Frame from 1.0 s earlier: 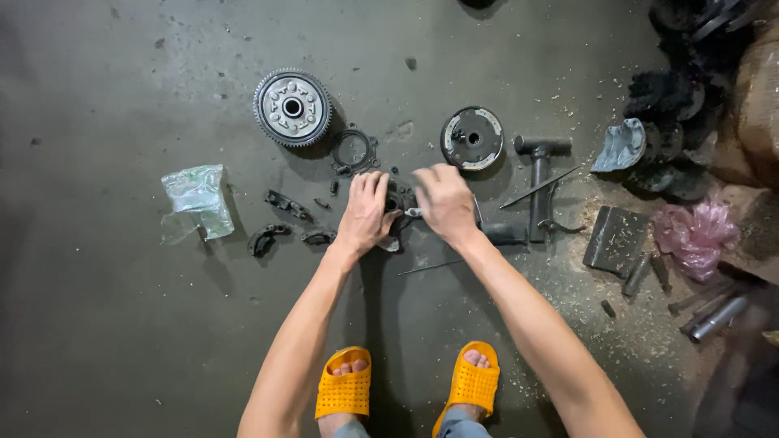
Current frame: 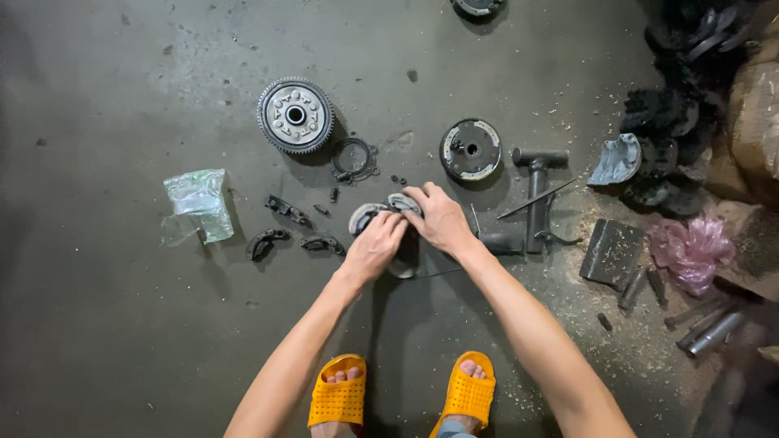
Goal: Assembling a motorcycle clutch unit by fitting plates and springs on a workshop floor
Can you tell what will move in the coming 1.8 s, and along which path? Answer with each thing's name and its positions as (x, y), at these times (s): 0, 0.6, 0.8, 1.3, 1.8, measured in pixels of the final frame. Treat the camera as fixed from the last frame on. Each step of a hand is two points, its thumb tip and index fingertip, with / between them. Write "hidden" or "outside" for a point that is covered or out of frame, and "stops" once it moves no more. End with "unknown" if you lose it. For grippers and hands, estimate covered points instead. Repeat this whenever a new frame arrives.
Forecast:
curved silver clutch shoe: (404, 203) (423, 204) (424, 211) hidden hidden
left hand: (400, 234)/(406, 218) (403, 224)/(392, 211) stops
right hand: (408, 217)/(406, 193) (425, 189)/(439, 190) (429, 188)/(429, 181) (403, 209)/(405, 196) (400, 190)/(397, 180)

